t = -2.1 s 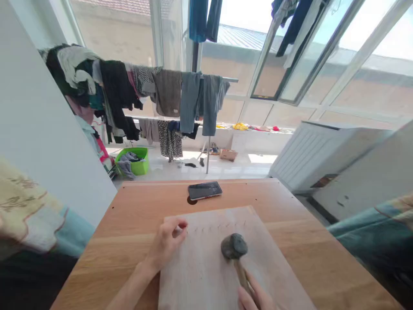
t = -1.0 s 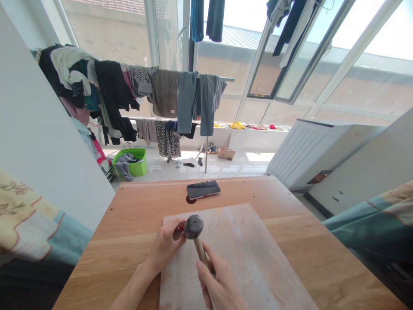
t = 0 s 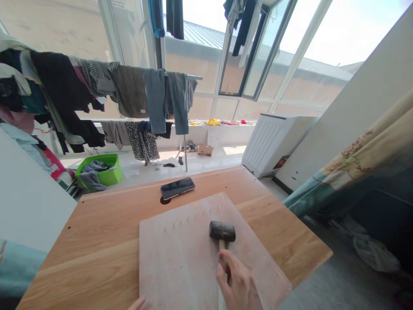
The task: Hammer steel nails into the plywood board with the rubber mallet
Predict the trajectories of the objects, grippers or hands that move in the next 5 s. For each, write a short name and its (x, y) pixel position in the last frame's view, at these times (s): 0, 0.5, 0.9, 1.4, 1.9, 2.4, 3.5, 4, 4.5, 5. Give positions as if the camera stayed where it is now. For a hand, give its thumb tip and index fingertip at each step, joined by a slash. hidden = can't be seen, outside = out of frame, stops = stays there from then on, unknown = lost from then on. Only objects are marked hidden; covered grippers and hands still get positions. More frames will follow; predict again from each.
black rubber mallet: (222, 247) (234, 254) stops
plywood board: (203, 254) (245, 246) (271, 246) (249, 250) (215, 251) (213, 250) (213, 250) (214, 252) (175, 267) (130, 288)
right hand: (219, 262)/(216, 255) (281, 252)/(277, 237) (307, 239)/(311, 233) (291, 262)/(293, 246) (251, 223)/(245, 217) (224, 208)/(217, 208) (205, 222)/(200, 224) (261, 235)/(257, 227) (238, 263)/(231, 246) (209, 269)/(204, 253)

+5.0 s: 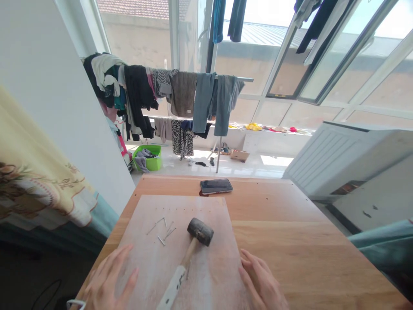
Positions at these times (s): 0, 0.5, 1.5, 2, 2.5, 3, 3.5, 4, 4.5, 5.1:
black rubber mallet: (190, 252) (190, 252) (322, 287) (321, 284) (329, 264) (305, 241) (304, 260) (304, 260) (307, 262) (307, 263)
plywood board: (176, 253) (254, 265) (260, 254) stops
steel nail: hidden hidden (302, 263) (278, 222) stops
steel nail: hidden hidden hidden hidden hidden hidden hidden hidden (265, 230) (268, 220)
right hand: (243, 270)/(239, 253) (319, 291)/(318, 288) (315, 284)/(323, 302) (314, 283)/(319, 301) (324, 269)/(316, 263) (303, 248)/(300, 239) (303, 269)/(300, 257) stops

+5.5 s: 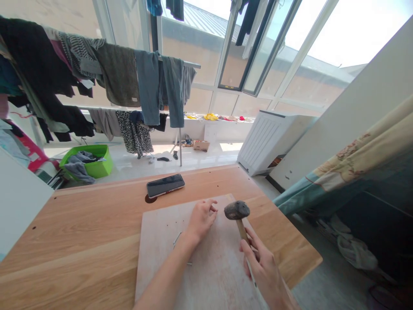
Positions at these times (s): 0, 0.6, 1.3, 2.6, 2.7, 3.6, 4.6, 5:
black rubber mallet: (243, 232) (239, 236) (239, 246) (232, 230) (231, 229) (231, 246) (232, 246) (228, 242)
steel nail: hidden hidden hidden hidden hidden (189, 234) (198, 214) (198, 214)
left hand: (214, 214)/(219, 205) (206, 220)/(209, 211) (200, 225)/(204, 227) (208, 215)/(212, 210) (208, 215)/(212, 210) (186, 239)/(187, 237) (198, 216)/(201, 215) (198, 218)/(203, 211)
right hand: (243, 240)/(240, 228) (238, 246)/(235, 232) (239, 255)/(235, 243) (232, 239)/(229, 227) (230, 238)/(227, 226) (234, 258)/(229, 245) (234, 257)/(229, 244) (230, 251)/(226, 238)

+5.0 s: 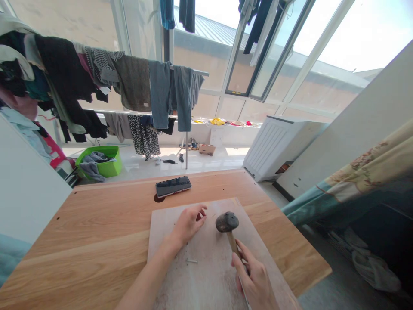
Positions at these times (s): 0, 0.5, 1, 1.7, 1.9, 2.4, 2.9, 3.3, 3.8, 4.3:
black rubber mallet: (233, 243) (220, 236) (230, 249) (230, 249) (230, 249) (219, 233) (220, 240) (226, 249) stops
steel nail: hidden hidden hidden hidden hidden hidden hidden (189, 225) (187, 216) (191, 219)
left hand: (204, 218)/(209, 211) (203, 218)/(210, 210) (188, 240)/(192, 235) (197, 215)/(198, 218) (197, 217)/(198, 219) (196, 219)/(200, 212) (193, 232)/(195, 221) (183, 234)/(186, 234) (183, 220)/(185, 224) (188, 220)/(193, 224)
right hand: (235, 251)/(231, 240) (220, 243)/(218, 230) (233, 262)/(229, 248) (234, 259)/(228, 247) (232, 260)/(227, 248) (219, 243)/(216, 230) (221, 251)/(218, 237) (228, 260)/(224, 248) stops

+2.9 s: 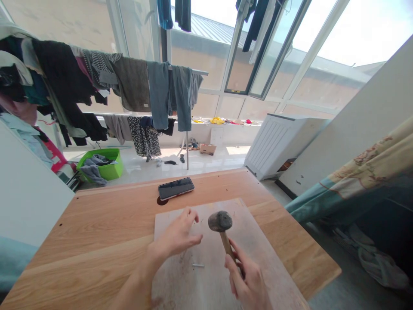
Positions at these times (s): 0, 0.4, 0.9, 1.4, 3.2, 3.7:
black rubber mallet: (226, 243) (232, 251) (231, 251) (231, 252) (222, 254) (222, 255)
steel nail: hidden (193, 228) (191, 218) (195, 222) stops
steel nail: (183, 254) (183, 254) (183, 254) (183, 254) hidden (183, 223)
left hand: (198, 235)/(199, 224) (188, 237)/(191, 237) (187, 223)/(189, 227) (192, 223)/(197, 227) unknown
right hand: (227, 255)/(223, 240) (234, 264)/(230, 250) (234, 263)/(230, 250) (234, 263)/(229, 251) (226, 268)/(221, 252) (227, 267)/(222, 252)

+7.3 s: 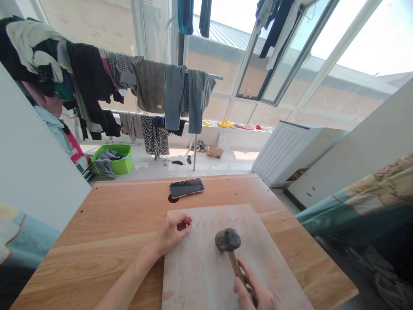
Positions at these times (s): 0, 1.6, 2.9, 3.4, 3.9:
black rubber mallet: (235, 263) (206, 269) stops
plywood board: (223, 261) (224, 256) (196, 259) (193, 255) (193, 255)
steel nail: (185, 224) (194, 223) (194, 223) hidden hidden
right hand: (240, 276)/(234, 259) (282, 282)/(280, 260) (243, 234)/(237, 223) (212, 215)/(209, 215) unknown

